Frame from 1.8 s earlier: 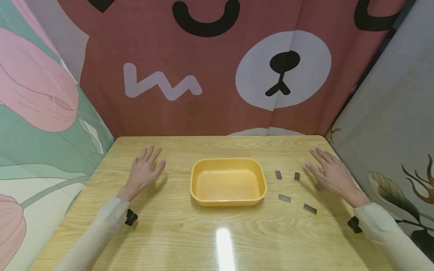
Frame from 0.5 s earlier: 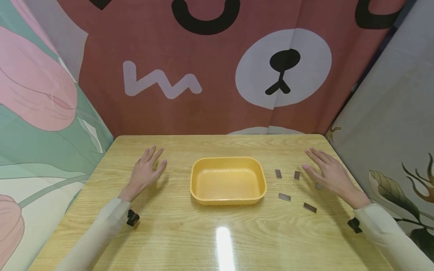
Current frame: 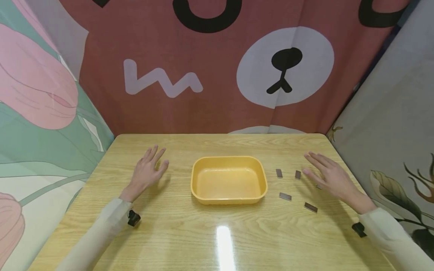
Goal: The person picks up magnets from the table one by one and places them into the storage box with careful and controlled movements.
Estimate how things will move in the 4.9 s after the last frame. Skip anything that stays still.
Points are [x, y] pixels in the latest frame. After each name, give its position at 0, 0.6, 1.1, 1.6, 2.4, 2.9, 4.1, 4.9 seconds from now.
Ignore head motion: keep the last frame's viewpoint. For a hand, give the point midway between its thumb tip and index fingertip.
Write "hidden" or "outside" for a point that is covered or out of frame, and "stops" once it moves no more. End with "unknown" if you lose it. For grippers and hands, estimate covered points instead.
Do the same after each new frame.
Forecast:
left hand: [168, 156] [170, 157] [173, 158] [175, 161] [177, 163] [181, 166] [187, 169] [191, 172]
right hand: [308, 165] [304, 169] [302, 171] [300, 173] [293, 183] [291, 188] [287, 196] [288, 199]

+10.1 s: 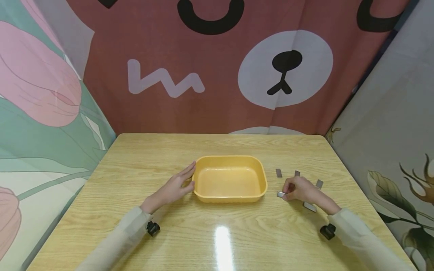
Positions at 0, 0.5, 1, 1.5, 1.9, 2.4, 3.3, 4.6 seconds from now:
small gray rectangular magnet: [281, 195] [281, 194] [280, 193] [280, 191] [280, 187] [279, 186] [279, 181] [273, 179]
right hand: [285, 196] [285, 195] [285, 194] [285, 191] [285, 188] [284, 186] [286, 181] [279, 179]

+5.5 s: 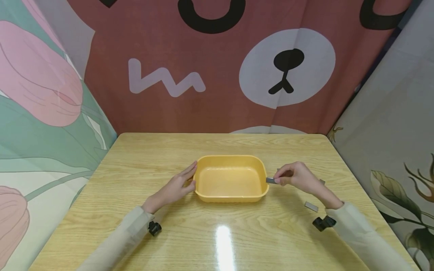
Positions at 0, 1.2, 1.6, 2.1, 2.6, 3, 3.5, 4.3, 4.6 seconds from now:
small gray rectangular magnet: [271, 181] [264, 183] [261, 183] [257, 183] [255, 183] [254, 183] [253, 185] [250, 189] [249, 190]
right hand: [277, 181] [270, 183] [267, 183] [264, 183] [261, 183] [260, 183] [257, 184] [254, 188] [253, 189]

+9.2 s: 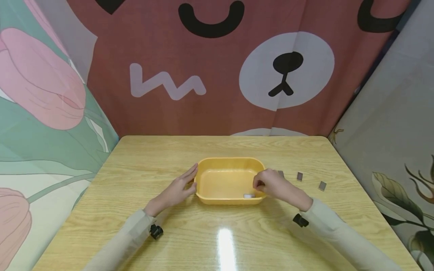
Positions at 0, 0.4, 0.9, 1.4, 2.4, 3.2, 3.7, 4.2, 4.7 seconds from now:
right hand: [257, 189] [259, 188] [262, 186] [265, 185] [271, 187] [274, 189] [279, 192] [286, 195] [292, 197]

